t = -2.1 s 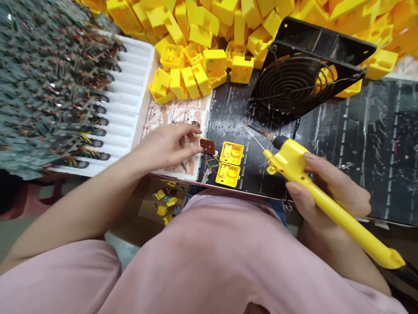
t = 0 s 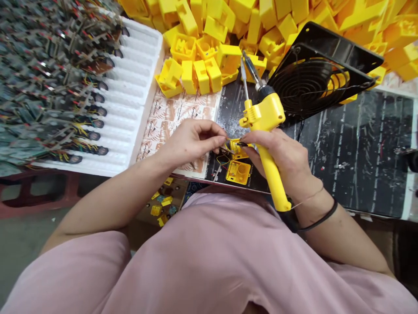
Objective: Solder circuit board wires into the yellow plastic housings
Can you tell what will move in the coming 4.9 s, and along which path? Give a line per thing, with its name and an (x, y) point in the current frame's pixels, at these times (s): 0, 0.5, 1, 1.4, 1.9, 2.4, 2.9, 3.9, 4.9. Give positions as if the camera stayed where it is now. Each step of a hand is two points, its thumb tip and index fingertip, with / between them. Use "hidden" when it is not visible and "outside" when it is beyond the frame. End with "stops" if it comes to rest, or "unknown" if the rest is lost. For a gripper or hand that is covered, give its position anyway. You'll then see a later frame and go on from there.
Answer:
yellow soldering gun: (265, 124) (263, 120) (294, 147) (326, 176) (288, 174) (293, 174) (300, 170) (322, 171) hidden
yellow plastic housing: (238, 172) (238, 172) (238, 172) (238, 172) (238, 172) (238, 172) (238, 172) (188, 203) hidden
left hand: (225, 139)/(224, 142) (231, 139)/(226, 144) (233, 130)/(226, 142) (226, 144)/(221, 149) (224, 145)/(222, 148) (224, 146)/(221, 149) (225, 145)/(221, 149) (205, 195)/(203, 185) (227, 156)/(227, 134)
right hand: (247, 148)/(240, 140) (248, 142)/(242, 129) unknown

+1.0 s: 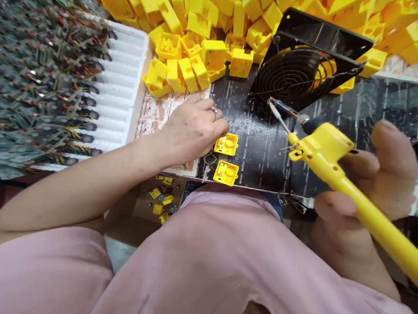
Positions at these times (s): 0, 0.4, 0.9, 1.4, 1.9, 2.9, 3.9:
yellow soldering gun: (279, 142) (312, 171) (274, 170) (277, 170) (285, 166) (311, 166) hidden
yellow plastic housing: (226, 173) (226, 173) (226, 173) (226, 173) (226, 173) (177, 201) hidden
left hand: (220, 127)/(215, 139) (215, 142)/(212, 147) (213, 143)/(213, 146) (214, 144)/(212, 147) (215, 143)/(212, 147) (194, 193)/(193, 183) (218, 154)/(219, 132)

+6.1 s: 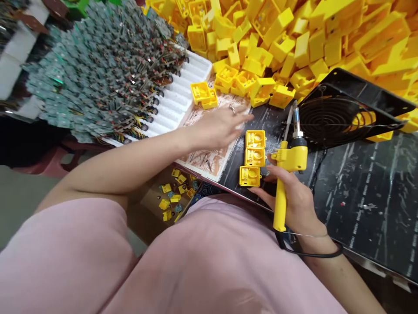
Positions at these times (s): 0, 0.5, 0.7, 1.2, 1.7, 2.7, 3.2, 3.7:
yellow soldering gun: (289, 164) (287, 162) (289, 162) (280, 165) (268, 158) (372, 194) (311, 208) (290, 204)
yellow plastic housing: (201, 92) (240, 106) (235, 99) stops
yellow plastic housing: (210, 100) (240, 115) stops
small wired circuit board: hidden hidden hidden (176, 103) (181, 104) (214, 156) (224, 167) (230, 169)
left hand: (237, 128)/(250, 114) (239, 118)/(247, 92) (198, 94)/(199, 90) (163, 67)/(167, 70) (177, 107)/(187, 101) (224, 154)/(220, 147) (236, 165)/(234, 171) (235, 168)/(231, 173)
right hand: (253, 186)/(265, 166) (253, 185)/(265, 164) (253, 187)/(267, 164) (249, 190)/(256, 169) (244, 179)/(249, 165) (381, 209)/(412, 185) (305, 218)/(328, 205) (291, 212)/(296, 220)

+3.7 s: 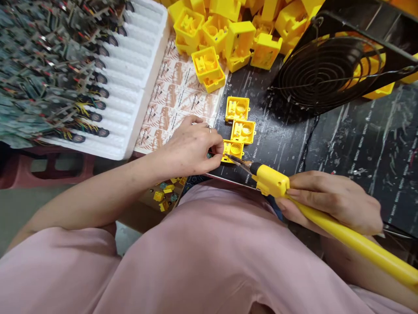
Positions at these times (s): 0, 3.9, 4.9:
yellow soldering gun: (278, 187) (311, 123) (293, 133)
yellow plastic housing: (232, 152) (226, 162) (226, 162)
small wired circuit board: hidden (182, 115) (189, 142)
left hand: (216, 152)/(214, 158) (184, 121)/(179, 112) (184, 137)/(189, 130)
right hand: (279, 197)/(284, 203) (274, 154)/(272, 132) (253, 154)/(258, 151)

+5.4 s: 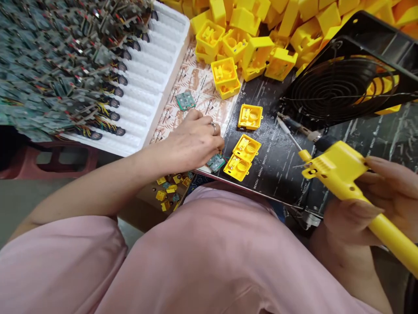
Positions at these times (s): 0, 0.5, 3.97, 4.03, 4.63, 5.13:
yellow soldering gun: (341, 174) (382, 177) (308, 111) (296, 103) (284, 108) (365, 167)
yellow plastic housing: (247, 147) (247, 147) (251, 149) (243, 161) stops
yellow plastic housing: (250, 117) (250, 117) (250, 117) (250, 117) (250, 133) (251, 133)
small wired circuit board: (185, 100) (185, 100) (185, 100) (185, 100) (209, 102) (222, 119)
left hand: (217, 145)/(211, 151) (221, 140)/(219, 146) (236, 135)/(236, 136) (226, 126)/(228, 126) (210, 105)/(211, 110) (224, 118)/(224, 123)
right hand: (344, 194)/(380, 151) outside/(370, 140) (273, 145)/(276, 132) (268, 134)/(270, 127) (252, 144)/(258, 125) (360, 191)/(413, 152)

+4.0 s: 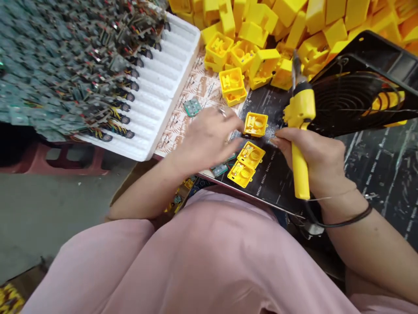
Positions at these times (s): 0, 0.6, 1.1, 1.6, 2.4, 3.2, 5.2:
yellow soldering gun: (300, 115) (288, 119) (369, 182) (323, 179) (317, 179) (317, 179) (316, 131)
yellow plastic housing: (255, 124) (255, 141) (255, 141) (256, 141) (255, 142) (255, 142) (263, 143)
small wired circuit board: (192, 107) (215, 110) (227, 126) (237, 133) (233, 130) (233, 133) hidden
left hand: (231, 134)/(233, 132) (216, 113)/(217, 117) (229, 125)/(229, 130) (242, 136)/(242, 139) (229, 134)/(232, 135) (234, 134)/(233, 138) (256, 139)/(253, 143)
right hand: (273, 143)/(274, 136) (256, 152)/(263, 134) (363, 206)/(417, 170) (310, 187)/(360, 169) (307, 186)/(338, 168) (309, 186)/(343, 168) (277, 162)/(282, 151)

